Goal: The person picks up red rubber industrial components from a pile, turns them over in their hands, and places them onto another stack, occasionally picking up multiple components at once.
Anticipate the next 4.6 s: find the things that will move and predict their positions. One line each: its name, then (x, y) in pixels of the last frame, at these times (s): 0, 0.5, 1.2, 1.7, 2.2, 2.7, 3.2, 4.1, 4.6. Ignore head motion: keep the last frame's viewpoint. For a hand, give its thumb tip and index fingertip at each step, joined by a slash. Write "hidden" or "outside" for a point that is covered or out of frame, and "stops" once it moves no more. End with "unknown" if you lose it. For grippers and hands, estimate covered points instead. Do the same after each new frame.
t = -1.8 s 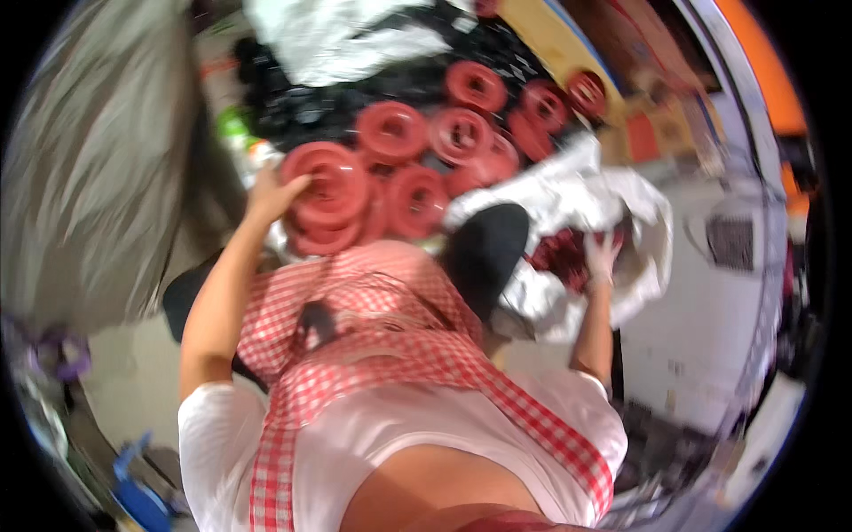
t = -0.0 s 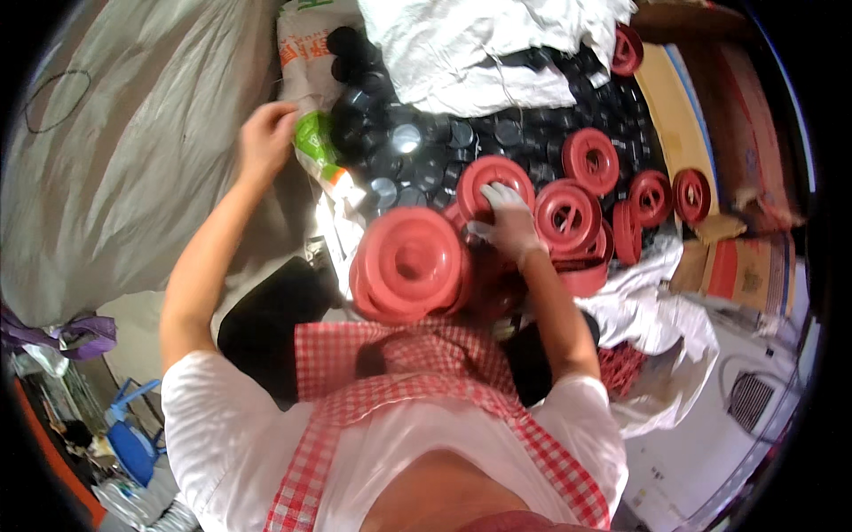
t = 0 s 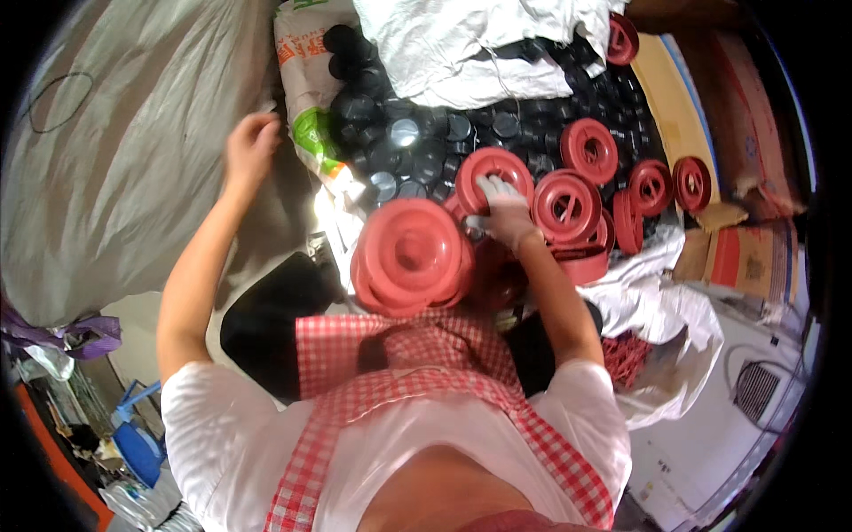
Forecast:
red ring-shaped wheel: (413, 247) (413, 247) (413, 247) (413, 247) (373, 243) (415, 292) stops
red ring-shaped wheel: (494, 184) (439, 302) (429, 292) (476, 247) (497, 275) stops
red ring-shaped wheel: (495, 277) (495, 277) (495, 277) (495, 277) (498, 268) (488, 194) (491, 230) (488, 262) (502, 363)
red ring-shaped wheel: (455, 279) (455, 279) (455, 279) (455, 279) (440, 269) (449, 303) stops
left hand: (278, 129)/(276, 124) (405, 205)/(400, 157) (387, 192)/(413, 183) (430, 165)/(444, 163) (432, 283)/(432, 255) (458, 180)/(454, 146) (463, 191)/(461, 144) (464, 245)/(445, 153) (484, 338)/(544, 311)
right hand: (472, 217)/(482, 181) (437, 295)/(409, 254) (463, 254)/(463, 193) (554, 213)/(564, 218) (505, 252)/(503, 220) (599, 214)/(571, 160) (604, 254)/(530, 167) (507, 245)/(494, 214) (533, 330)/(526, 312)

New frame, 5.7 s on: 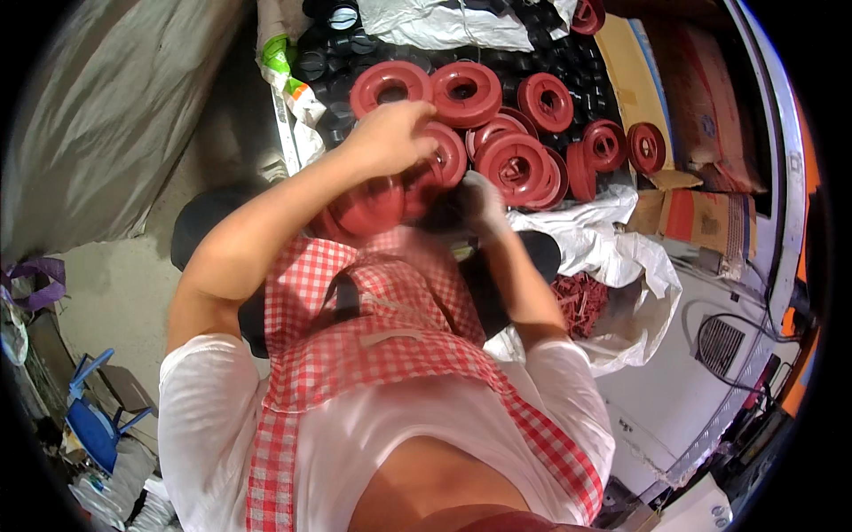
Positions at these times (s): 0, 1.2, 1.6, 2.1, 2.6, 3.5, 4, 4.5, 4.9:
red ring-shaped wheel: (434, 156) (422, 97) (388, 96) stops
red ring-shaped wheel: (515, 169) (525, 161) (493, 133) (478, 138) (406, 91) (418, 95) stops
red ring-shaped wheel: (497, 136) (497, 136) (494, 134) (493, 132) (491, 131) (476, 155) (453, 89) (458, 108) (458, 108)
red ring-shaped wheel: (554, 181) (554, 181) (554, 181) (554, 181) (554, 181) (554, 181) (533, 173) (518, 155) (490, 171)
left hand: (432, 145)/(426, 108) (402, 93)/(362, 91) (459, 132)/(432, 90) (445, 138)/(448, 108) (398, 94)/(363, 70) (453, 126)/(453, 117) (442, 113)/(398, 75) (479, 149)/(478, 116) (469, 158)/(462, 103)
right hand: (463, 187)/(459, 173) (504, 156)/(523, 146) (467, 183)/(489, 136) (556, 168)/(504, 125) (504, 121)/(512, 123) (562, 174)/(506, 134) (531, 163)/(536, 161) (516, 170)/(542, 141) (583, 201)/(528, 145)

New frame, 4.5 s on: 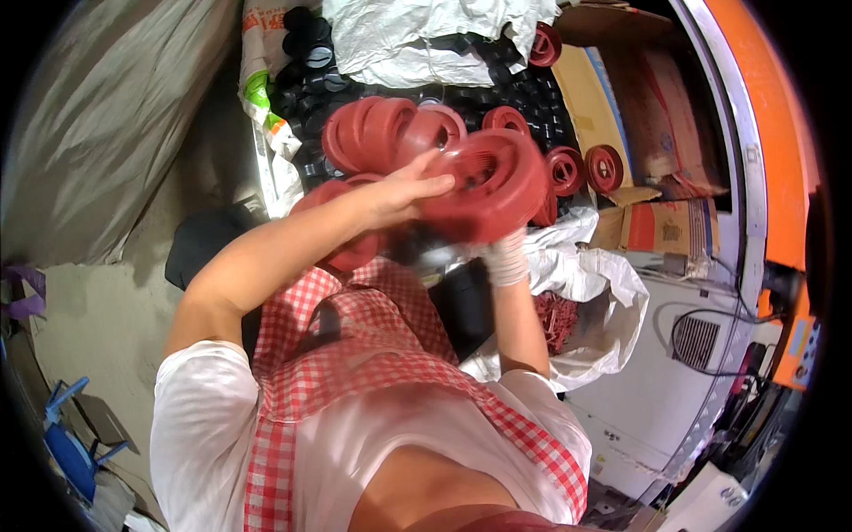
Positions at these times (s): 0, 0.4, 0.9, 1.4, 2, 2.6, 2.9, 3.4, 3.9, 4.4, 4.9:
red ring-shaped wheel: (341, 226) (341, 226) (341, 226) (341, 226) (341, 226) (341, 226) (341, 226) (341, 226) (343, 228) (390, 231) (407, 175)
red ring-shaped wheel: (481, 185) (455, 201) (424, 364) (440, 292) (441, 204) (436, 194) (433, 184) (336, 84) (354, 99) stops
left hand: (444, 180)/(443, 151) (435, 189)/(429, 139) (416, 334)/(438, 309) (426, 279)/(444, 264) (441, 192)/(439, 172) (442, 224)/(449, 183) (436, 226)/(433, 175) (335, 94)/(303, 74) (328, 267)/(352, 227) (398, 202)/(406, 183) (409, 223)/(405, 166)
right hand: (479, 198)/(502, 171) (541, 220)/(489, 174) (577, 292)/(587, 289) (486, 211)/(496, 195) (452, 203)/(474, 184) (433, 227)/(446, 188) (431, 209)/(429, 174) (424, 217)/(439, 204) (427, 227)/(437, 208) (398, 238)/(398, 213) (396, 227)/(389, 184)

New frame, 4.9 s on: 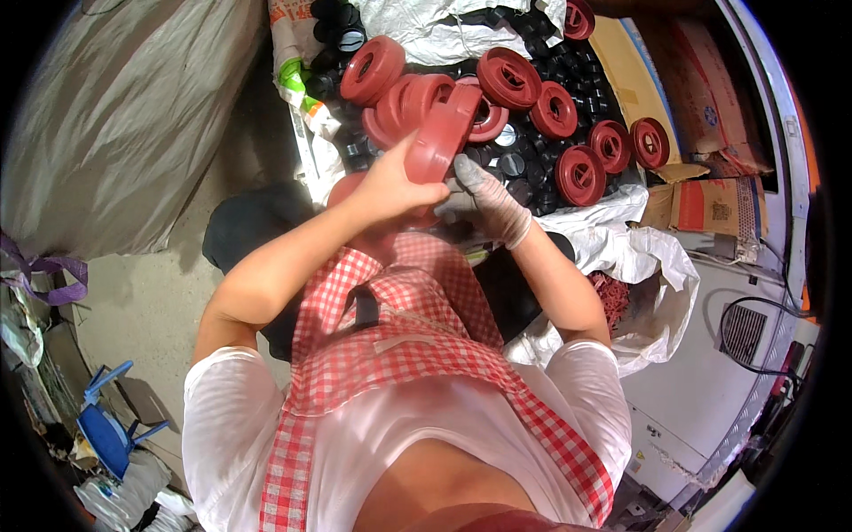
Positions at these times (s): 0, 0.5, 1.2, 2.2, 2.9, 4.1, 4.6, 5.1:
red ring-shaped wheel: (441, 140) (430, 171) (432, 159) (370, 63) stops
red ring-shaped wheel: (351, 206) (351, 206) (351, 206) (362, 204) (413, 187) (363, 80) (337, 51) (337, 51)
red ring-shaped wheel: (438, 181) (438, 181) (438, 181) (438, 181) (438, 181) (438, 181) (425, 200) (419, 212)
left hand: (449, 193)/(443, 137) (444, 187)/(447, 158) (447, 193)/(432, 129) (356, 243)/(385, 223) (417, 173)/(426, 154) (386, 123)/(363, 88) (413, 220)/(413, 217) (430, 185)/(426, 152)
right hand: (437, 198)/(428, 155) (434, 211)/(429, 177) (455, 177)/(424, 169) (482, 170)/(484, 162) (441, 215)/(439, 205) (460, 170)/(457, 163) (490, 168)/(490, 160) (500, 171)/(501, 182)

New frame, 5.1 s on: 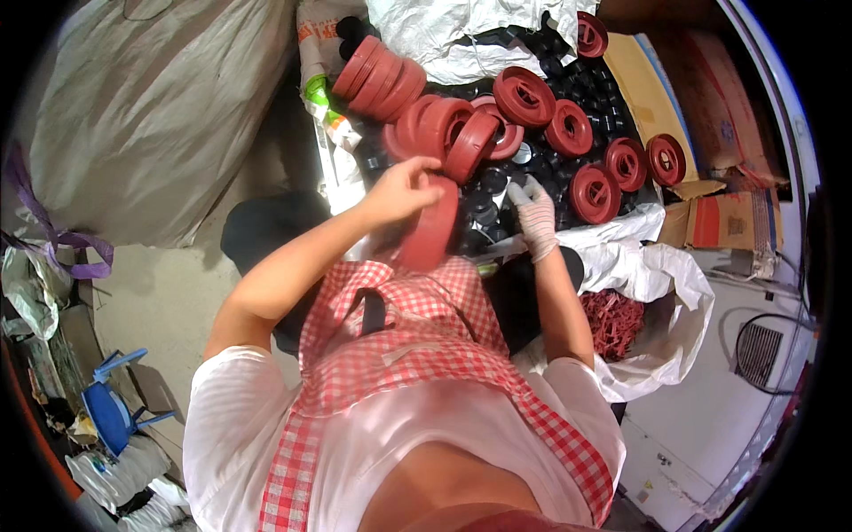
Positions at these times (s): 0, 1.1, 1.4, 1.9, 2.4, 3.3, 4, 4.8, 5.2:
red ring-shaped wheel: (429, 223) (458, 204) stops
red ring-shaped wheel: (471, 145) (453, 189) (429, 202) (431, 207) (439, 187) (447, 166) (437, 184) (454, 161) (438, 149)
left hand: (439, 197)/(437, 166) (447, 241)/(445, 177) (441, 200)/(458, 177) (446, 188)/(459, 176) (455, 198)/(461, 174) (455, 197)/(456, 158) (446, 177)/(449, 154) (456, 198)/(445, 145) (448, 179)/(440, 139)
right hand: (509, 185)/(511, 196) (453, 206)/(452, 172) (441, 219)/(445, 187) (449, 226)/(443, 207) (451, 222)/(445, 197) (445, 207)/(458, 158) (451, 208)/(448, 176) (439, 203)/(431, 168) (449, 195)/(446, 171)

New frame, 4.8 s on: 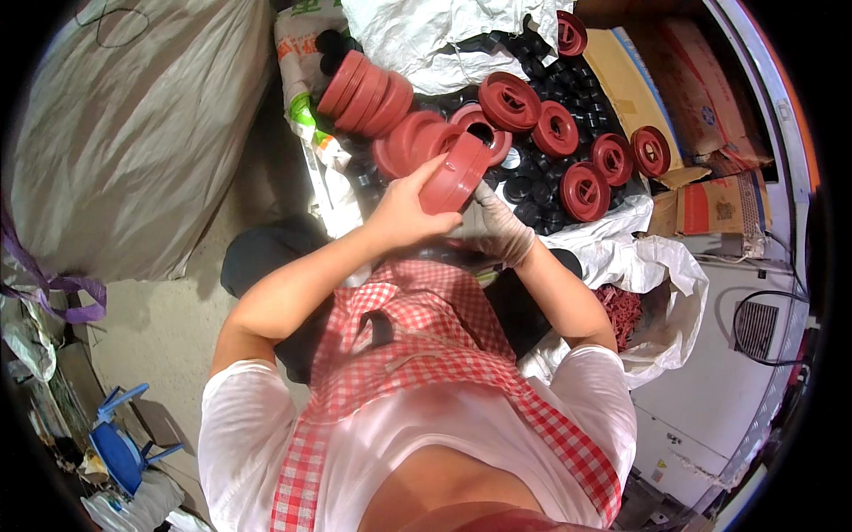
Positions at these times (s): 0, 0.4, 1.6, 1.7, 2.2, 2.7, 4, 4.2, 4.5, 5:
red ring-shaped wheel: (365, 94) (365, 94) (365, 94) (365, 94) (365, 94) (365, 94) (394, 61) (486, 83) hidden hidden
red ring-shaped wheel: (343, 84) (343, 84) (343, 84) (343, 84) (343, 84) (343, 84) (366, 51) (403, 78) hidden hidden
red ring-shaped wheel: (454, 177) (436, 166) (429, 198) (427, 200) (433, 161) (430, 161) (327, 56) (274, 155) hidden hidden
red ring-shaped wheel: (391, 104) (391, 104) (391, 104) (391, 104) (391, 104) (391, 104) (422, 87) (542, 104) hidden hidden
left hand: (458, 214)/(442, 160) (448, 195)/(436, 153) (443, 183)/(441, 163) (441, 182)/(441, 167) (445, 194)/(425, 139) (441, 181)/(425, 140) (324, 120)/(297, 54) (258, 253)/(241, 214) unknown
right hand: (440, 220)/(429, 184) (448, 210)/(443, 185) (440, 224)/(433, 199) (441, 228)/(432, 208) (437, 212)/(432, 173) (446, 203)/(434, 191) (409, 97)/(430, 80) (411, 190)/(487, 130) unknown

